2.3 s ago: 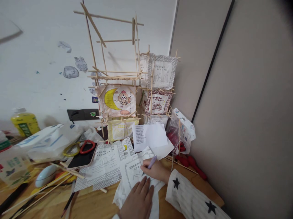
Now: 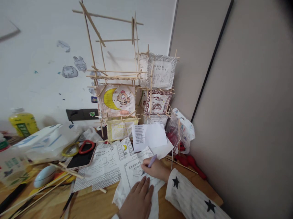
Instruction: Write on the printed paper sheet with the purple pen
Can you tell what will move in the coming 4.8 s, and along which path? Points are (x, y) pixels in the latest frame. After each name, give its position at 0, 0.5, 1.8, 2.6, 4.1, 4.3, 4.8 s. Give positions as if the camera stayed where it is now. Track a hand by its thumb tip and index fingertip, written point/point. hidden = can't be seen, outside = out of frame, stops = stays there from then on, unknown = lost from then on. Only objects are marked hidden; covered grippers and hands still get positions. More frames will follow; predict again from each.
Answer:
right hand: (142, 166)/(147, 171) (142, 166)/(148, 171) (143, 165)/(150, 168) (144, 164)/(150, 168) (144, 164)/(151, 167) stops

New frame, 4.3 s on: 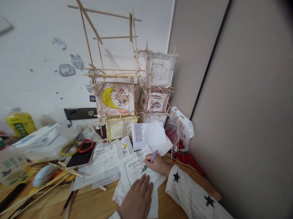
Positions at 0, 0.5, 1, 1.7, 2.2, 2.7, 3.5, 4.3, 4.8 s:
purple pen: (153, 158) (152, 158) (154, 157) (162, 152) (151, 160) (150, 162) (151, 156) (151, 152) (148, 160)
right hand: (145, 161)/(151, 164) (145, 161)/(152, 164) (145, 160)/(151, 163) (149, 149)/(151, 153) (141, 162)/(142, 167) (141, 165)/(142, 170) (144, 158)/(144, 160) (152, 146)/(148, 151) (146, 156)/(146, 160)

